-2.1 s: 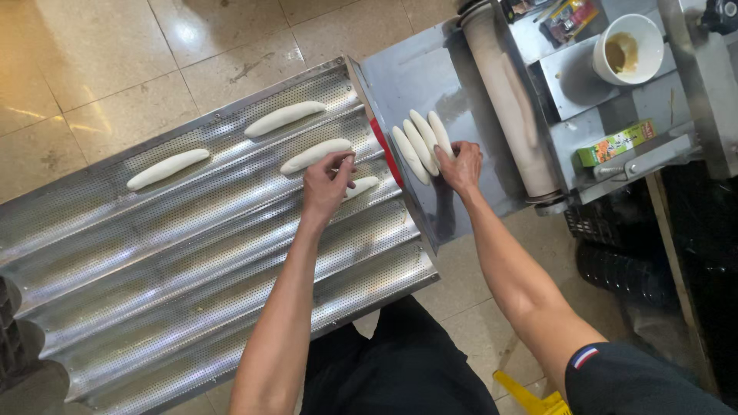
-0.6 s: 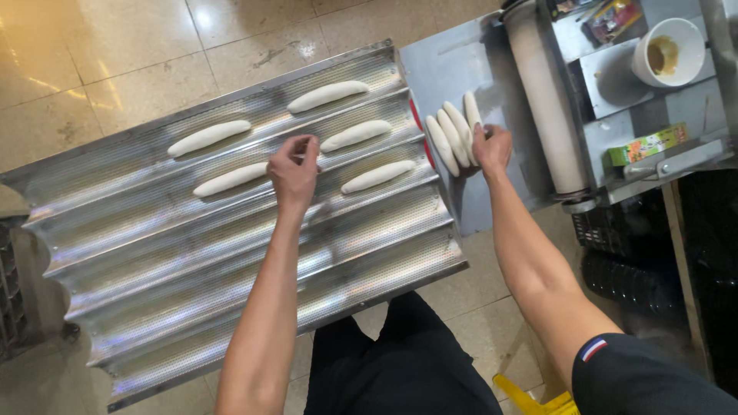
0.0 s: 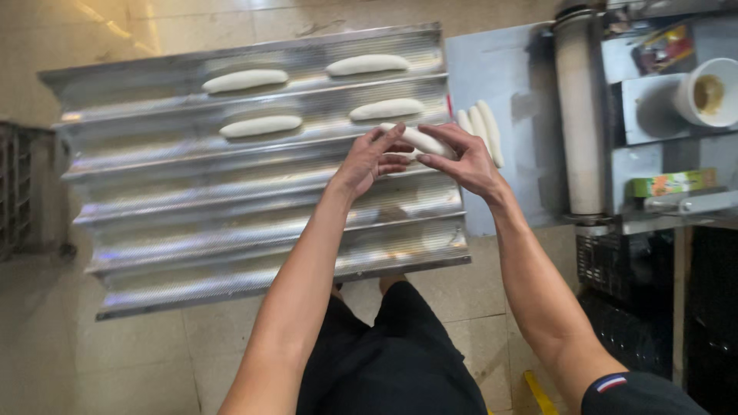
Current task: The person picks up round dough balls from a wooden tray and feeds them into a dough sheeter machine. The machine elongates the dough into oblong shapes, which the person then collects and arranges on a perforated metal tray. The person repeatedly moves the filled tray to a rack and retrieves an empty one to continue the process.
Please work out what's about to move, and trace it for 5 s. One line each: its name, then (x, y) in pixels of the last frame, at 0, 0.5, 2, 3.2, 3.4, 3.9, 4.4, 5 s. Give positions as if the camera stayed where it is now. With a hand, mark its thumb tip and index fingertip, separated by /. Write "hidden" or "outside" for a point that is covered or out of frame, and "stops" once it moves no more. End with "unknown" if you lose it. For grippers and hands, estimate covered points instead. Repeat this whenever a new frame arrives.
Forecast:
oblong dough piece: (417, 139) (273, 173) stops
oblong dough piece: (490, 129) (490, 129) (397, 200) stops
oblong dough piece: (479, 124) (479, 124) (479, 124) (429, 227) (415, 241) (402, 246) stops
oblong dough piece: (465, 122) (465, 122) (465, 122) (465, 122) (465, 122) (468, 132) (409, 104) (125, 103)
left hand: (395, 131)/(398, 135) (255, 164)/(252, 166) (383, 198)/(373, 194) (421, 214)/(418, 211) (398, 234)/(391, 233) (399, 199)/(390, 201) (378, 115)/(380, 117) (107, 95)/(108, 95)
right hand: (425, 156)/(423, 129) (293, 180)/(289, 160) (421, 207)/(420, 188) (443, 223)/(436, 215) (425, 245)/(425, 227) (465, 148)/(476, 135) (420, 131)/(415, 100) (142, 111)/(126, 90)

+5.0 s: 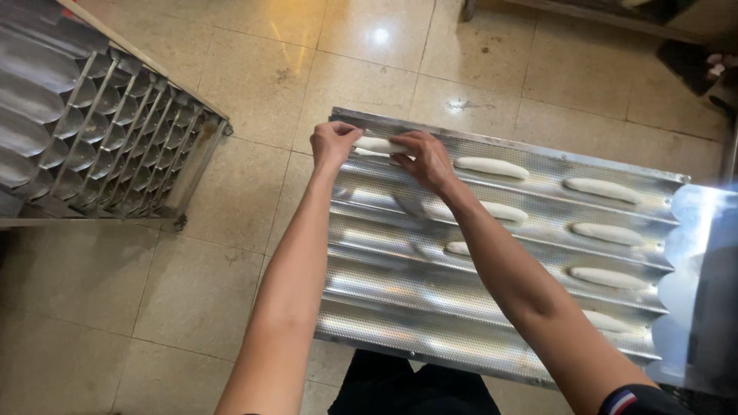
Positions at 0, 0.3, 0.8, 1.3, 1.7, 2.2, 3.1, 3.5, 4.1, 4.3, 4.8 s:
left hand: (363, 132)/(358, 131) (357, 127)/(347, 126) (412, 132)/(410, 127) (510, 121)/(510, 114) (543, 112)/(544, 108) (714, 184)/(710, 175) outside outside outside outside outside
right hand: (395, 159)/(391, 138) (415, 155)/(414, 136) (487, 160)/(499, 132) (580, 176)/(612, 149) (592, 156)/(602, 131) outside outside outside outside outside outside

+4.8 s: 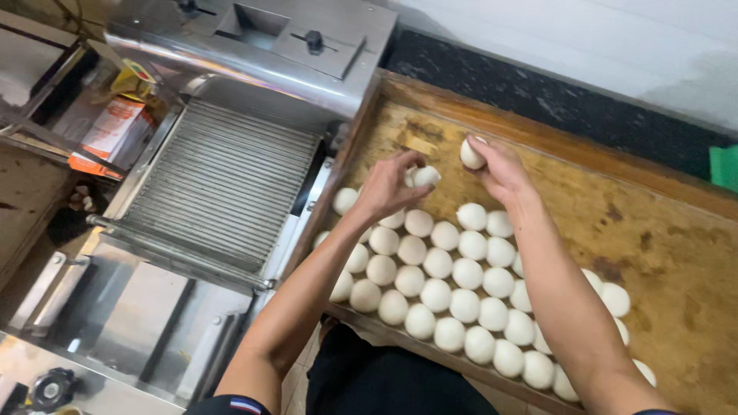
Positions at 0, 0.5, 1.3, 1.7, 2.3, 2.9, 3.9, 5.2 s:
round dough ball: (409, 178) (236, 113) (271, 89) (256, 35) hidden hidden hidden hidden
round dough ball: (426, 178) (239, 87) (243, 37) hidden hidden hidden hidden hidden
round dough ball: (473, 153) (265, 35) hidden hidden hidden hidden hidden hidden
round dough ball: (613, 300) (613, 300) (613, 300) (613, 300) (613, 300) (613, 300) outside (248, 42)
round dough ball: (589, 282) (589, 282) (589, 282) (589, 282) (589, 282) (583, 282) hidden (277, 87)
round dough ball: (611, 330) (611, 330) (611, 330) (611, 330) (611, 330) (611, 330) (612, 305) (268, 51)
left hand: (426, 190)/(419, 167) (231, 83)/(249, 85) (245, 78)/(276, 69) (244, 66)/(276, 59) (397, 107)/(413, 109) (579, 299)/(579, 269) (608, 320)/(617, 297) (246, 61)/(270, 53)
right hand: (475, 138)/(469, 137) (258, 44)/(260, 24) (242, 10)/outside (256, 42)/(261, 26) (426, 81)/(429, 74) (624, 312)/(631, 299) outside (263, 56)/(269, 35)

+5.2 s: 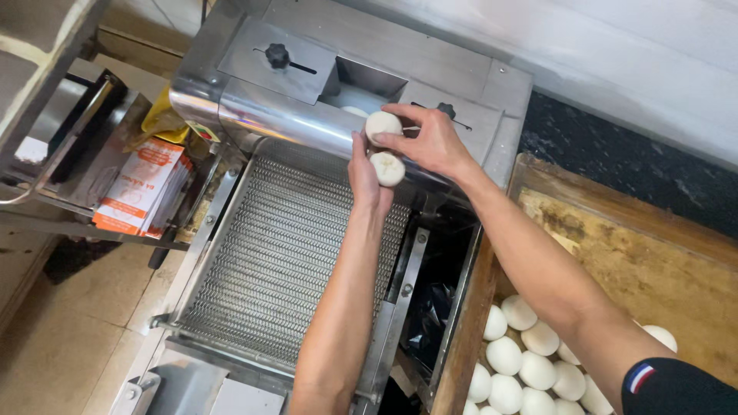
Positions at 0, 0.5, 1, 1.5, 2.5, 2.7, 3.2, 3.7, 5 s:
round dough ball: (386, 168) (382, 153) (356, 108) hidden hidden hidden hidden hidden hidden
round dough ball: (383, 127) (359, 113) hidden hidden hidden hidden hidden hidden hidden
left hand: (352, 137)/(377, 124) (335, 146)/(374, 126) (326, 192)/(354, 173) (267, 391)/(292, 361) outside outside outside outside outside
right hand: (386, 141)/(390, 111) (388, 120)/(383, 101) (373, 73)/(374, 60) (416, 316)/(403, 299) outside outside outside outside outside

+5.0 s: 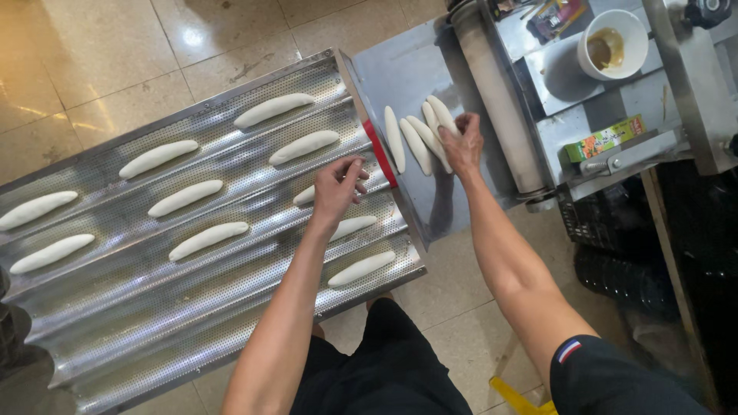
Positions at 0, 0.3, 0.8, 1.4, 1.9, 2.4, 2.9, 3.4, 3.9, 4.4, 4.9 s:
oblong dough piece: (444, 119) (356, 144) (96, 290) (76, 291) stops
oblong dough piece: (431, 120) (431, 120) (431, 120) (431, 120) (439, 124) (247, 269) (104, 332) stops
oblong dough piece: (429, 143) (429, 143) (429, 143) (429, 143) (429, 143) (429, 143) (429, 143) (429, 143) (428, 129) (257, 283) (227, 279)
left hand: (358, 164)/(365, 161) (319, 168)/(319, 157) (72, 285)/(80, 282) (155, 220)/(158, 214) (364, 187)/(366, 179) (228, 268)/(238, 259) (87, 325)/(84, 330) (226, 241)/(228, 231) (347, 204)/(348, 196) (240, 276)/(248, 270) (208, 268)/(192, 271)
right hand: (442, 128)/(459, 118) (362, 156)/(361, 136) (110, 297)/(105, 278) (358, 135)/(361, 125) (440, 132)/(454, 118) (261, 265)/(262, 251) (122, 334)/(116, 316) (433, 141)/(442, 135) (429, 131)/(436, 117) (261, 298)/(256, 272) (358, 180)/(360, 170)

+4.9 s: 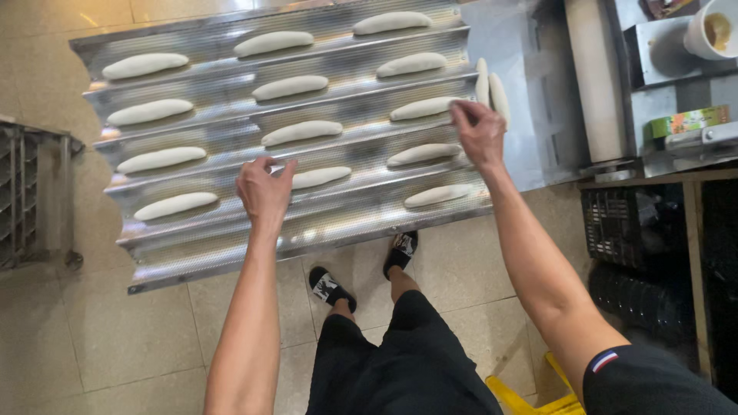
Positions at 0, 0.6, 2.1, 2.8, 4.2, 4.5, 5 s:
oblong dough piece: (498, 98) (507, 86) (316, 217) hidden hidden hidden hidden
oblong dough piece: (482, 82) (482, 82) (477, 88) (297, 220) hidden hidden hidden
left hand: (294, 165)/(275, 166) (424, 142)/(418, 137) (402, 134)/(399, 131) (270, 215)/(280, 217) outside outside outside
right hand: (453, 111)/(454, 105) (509, 89)/(506, 85) (486, 88)/(484, 88) (304, 231)/(297, 212) outside outside outside

